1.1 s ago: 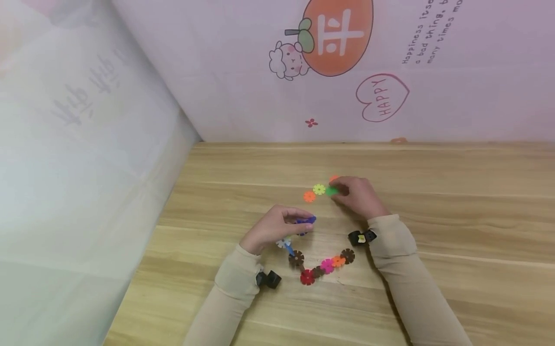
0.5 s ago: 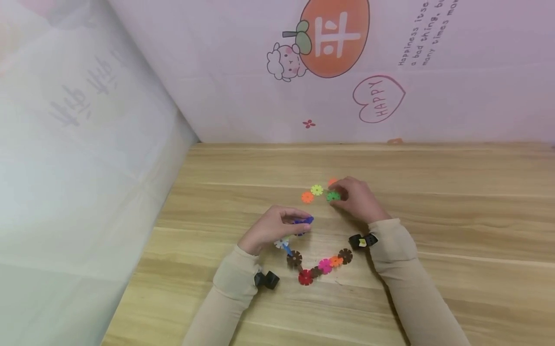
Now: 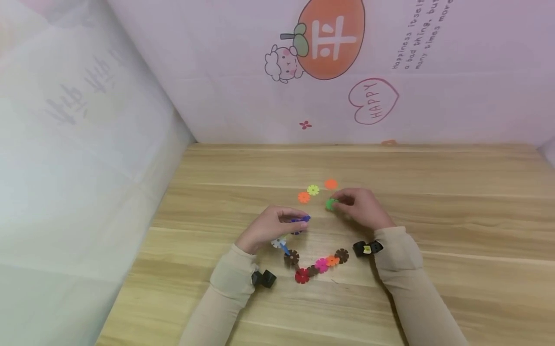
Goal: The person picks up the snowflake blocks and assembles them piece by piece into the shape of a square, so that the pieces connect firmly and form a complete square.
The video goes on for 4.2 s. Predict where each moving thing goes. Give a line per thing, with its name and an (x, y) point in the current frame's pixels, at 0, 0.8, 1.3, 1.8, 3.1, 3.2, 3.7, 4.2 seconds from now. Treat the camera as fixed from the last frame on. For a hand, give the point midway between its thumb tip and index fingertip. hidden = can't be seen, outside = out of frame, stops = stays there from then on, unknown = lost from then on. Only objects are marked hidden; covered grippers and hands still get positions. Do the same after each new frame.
multicolored snowflake block assembly: (291, 259) (292, 260) (292, 260) (292, 260) (298, 273) (297, 272) (298, 269) (306, 262)
green snowflake block: (330, 205) (323, 215) (319, 218) (316, 220) (309, 224) (308, 224) (296, 218) (290, 213)
left hand: (314, 222) (318, 226) (318, 226) (318, 228) (316, 225) (314, 225) (303, 219) (297, 215)
right hand: (336, 204) (327, 215) (324, 219) (321, 220) (317, 220) (317, 219) (332, 209) (342, 196)

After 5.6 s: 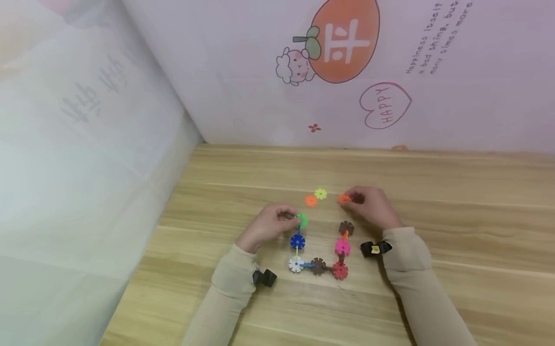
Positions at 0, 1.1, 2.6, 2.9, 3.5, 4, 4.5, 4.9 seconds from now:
orange snowflake block: (344, 198) (324, 221) (313, 225) (311, 227) (311, 227) (311, 227) (308, 225) (306, 223)
left hand: (307, 221) (309, 221) (309, 223) (313, 221) (320, 226) (318, 228) (316, 226) (314, 225)
right hand: (348, 202) (328, 225) (319, 231) (318, 230) (324, 224) (342, 215) (331, 207) (319, 204)

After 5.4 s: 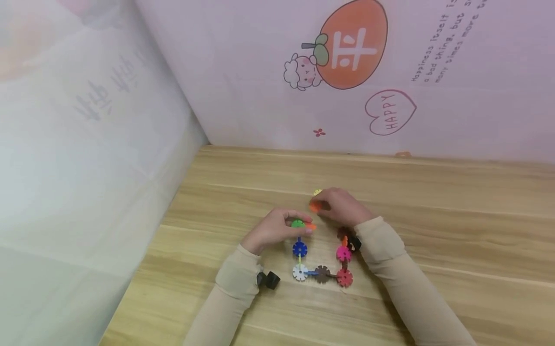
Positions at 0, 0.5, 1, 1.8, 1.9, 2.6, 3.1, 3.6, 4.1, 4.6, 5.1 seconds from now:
green snowflake block: (297, 225) (299, 225) (302, 224) (302, 227) (303, 227) (301, 229) (299, 238) stops
orange snowflake block: (316, 207) (325, 217) (331, 224) (326, 231) (325, 232) (323, 232) (319, 232) (318, 232) stops
yellow snowflake block: (317, 192) (317, 192) (317, 192) (317, 192) (317, 192) (317, 192) (317, 192) (317, 192) (317, 192) (320, 196) (327, 206)
left hand: (318, 227) (319, 227) (322, 227) (323, 231) (323, 231) (328, 233) (323, 230) stops
right hand: (320, 209) (329, 218) (336, 224) (331, 232) (330, 232) (325, 233) (340, 215) (339, 209) (331, 197) (323, 196) (328, 207)

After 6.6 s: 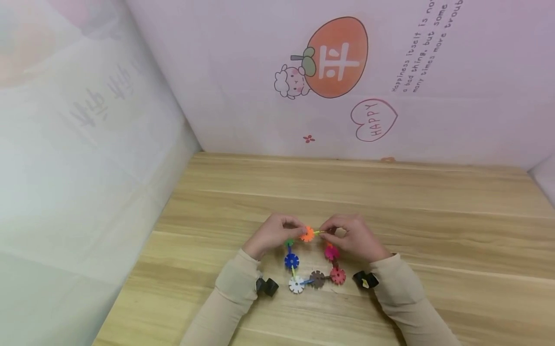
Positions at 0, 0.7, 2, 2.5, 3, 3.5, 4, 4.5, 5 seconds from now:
multicolored snowflake block assembly: (317, 279) (313, 279) (314, 279) (316, 263) (319, 251) (321, 252) (320, 250) (324, 244) (327, 241)
green snowflake block: (290, 242) (289, 242) (289, 240) (296, 222) (301, 212) (304, 213) (306, 209) (307, 206) (310, 205)
orange snowflake block: (307, 234) (307, 235) (308, 232) (314, 218) (319, 210) (321, 210) (322, 208) (325, 206) (328, 205)
yellow snowflake block: (318, 232) (315, 234) (318, 230) (326, 219) (330, 210) (330, 210) (331, 208) (335, 205) (337, 205)
left hand: (312, 231) (313, 233) (314, 230) (321, 216) (326, 207) (328, 208) (327, 202) (308, 190) (302, 188)
right hand: (326, 236) (324, 239) (332, 231) (345, 221) (347, 209) (348, 209) (348, 207) (351, 204) (359, 202)

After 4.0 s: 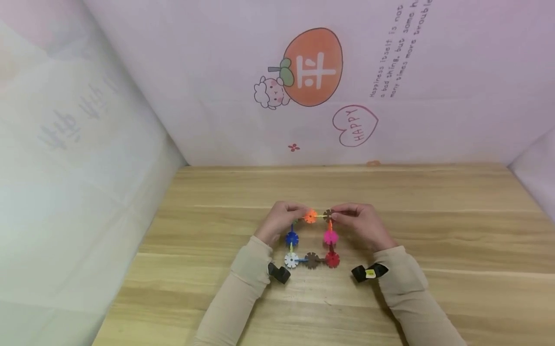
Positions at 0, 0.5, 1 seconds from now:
multicolored snowflake block assembly: (311, 260) (316, 253) (318, 250)
left hand: (315, 210) (296, 200) (290, 198)
right hand: (336, 214) (339, 210) (347, 208)

